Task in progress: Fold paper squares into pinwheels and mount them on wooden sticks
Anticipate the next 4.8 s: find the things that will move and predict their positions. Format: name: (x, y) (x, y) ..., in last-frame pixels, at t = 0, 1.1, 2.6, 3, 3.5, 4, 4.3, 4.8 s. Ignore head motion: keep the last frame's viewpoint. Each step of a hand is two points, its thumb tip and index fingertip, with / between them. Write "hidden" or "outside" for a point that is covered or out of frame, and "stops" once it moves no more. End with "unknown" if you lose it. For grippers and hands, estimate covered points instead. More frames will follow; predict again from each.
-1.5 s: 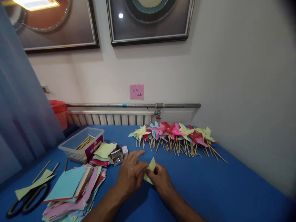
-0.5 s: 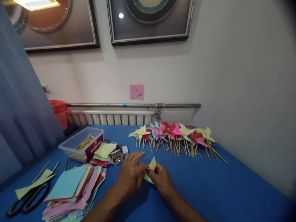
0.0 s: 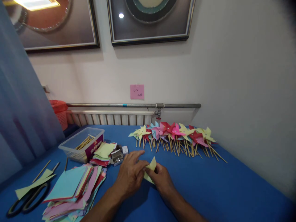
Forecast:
pale yellow paper pinwheel: (150, 170) (151, 165) (150, 165) (147, 167) (146, 169) (145, 169) (145, 169) (143, 167)
left hand: (142, 166)/(148, 164) (148, 166)/(145, 167) (147, 168)/(145, 170) (148, 165)/(143, 166) (151, 169)/(146, 168) (146, 168)/(146, 168) (147, 168)/(145, 169) (144, 166)/(144, 165)

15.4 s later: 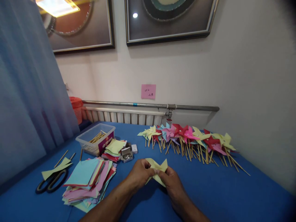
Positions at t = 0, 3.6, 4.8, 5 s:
pale yellow paper pinwheel: (156, 171) (153, 172) (160, 167) (160, 166)
left hand: (162, 171)/(157, 172) (99, 131)/(97, 135) (146, 156)/(147, 157) (150, 158)/(149, 160)
right hand: (153, 168)/(152, 165) (153, 169)/(150, 167) (159, 163)/(157, 161) (159, 163)/(157, 162)

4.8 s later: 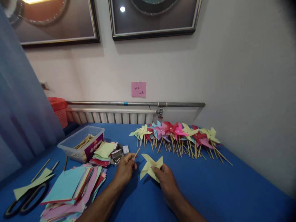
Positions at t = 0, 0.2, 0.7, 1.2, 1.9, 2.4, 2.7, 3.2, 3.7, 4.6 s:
thin wooden stick: (136, 155) (138, 157) (138, 161) hidden hidden hidden hidden hidden hidden hidden
left hand: (137, 157)/(138, 158) (140, 159)/(140, 161) (142, 161)/(140, 165) (143, 172)/(143, 173) (143, 173)/(145, 174) stops

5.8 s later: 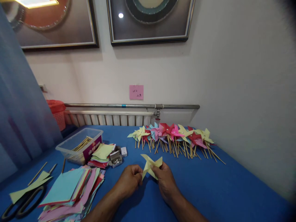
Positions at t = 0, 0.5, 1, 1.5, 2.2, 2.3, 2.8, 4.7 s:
pale yellow paper pinwheel: (151, 165) (151, 165) (152, 164) (152, 164) (151, 165) (151, 165) (151, 162) (146, 152)
thin wooden stick: hidden hidden hidden (137, 183) (139, 185) (140, 185) (142, 179) (145, 170)
left hand: (140, 177)/(143, 177) (141, 177)/(143, 177) (142, 175)/(143, 177) (141, 178)/(140, 179) (141, 183)/(141, 183) (142, 184)/(141, 184) (143, 182)/(141, 183) (141, 165)/(140, 167)
right hand: (149, 163)/(151, 161) (150, 163)/(150, 160) (150, 162)/(152, 160) (151, 163)/(153, 160) (150, 163)/(153, 161) (150, 163)/(153, 161) (152, 159)/(152, 158) (143, 170)/(146, 174)

